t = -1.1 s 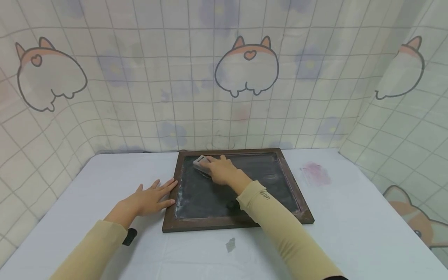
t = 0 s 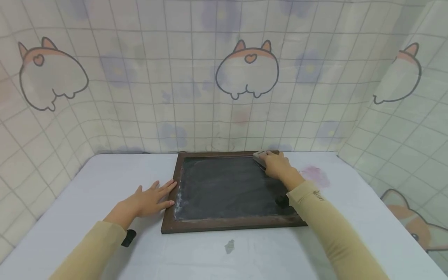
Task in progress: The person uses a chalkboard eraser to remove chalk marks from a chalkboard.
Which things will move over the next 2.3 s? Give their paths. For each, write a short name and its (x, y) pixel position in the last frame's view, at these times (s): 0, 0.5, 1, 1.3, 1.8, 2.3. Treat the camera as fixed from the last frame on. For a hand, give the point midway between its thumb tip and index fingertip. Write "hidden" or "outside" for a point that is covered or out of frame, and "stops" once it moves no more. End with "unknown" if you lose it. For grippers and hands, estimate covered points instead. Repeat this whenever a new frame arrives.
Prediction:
gray chalkboard eraser: (262, 159) (202, 182) (216, 174) (251, 161) (240, 171) (231, 194)
right hand: (261, 160) (206, 184) (220, 174) (251, 160) (241, 175) (235, 195)

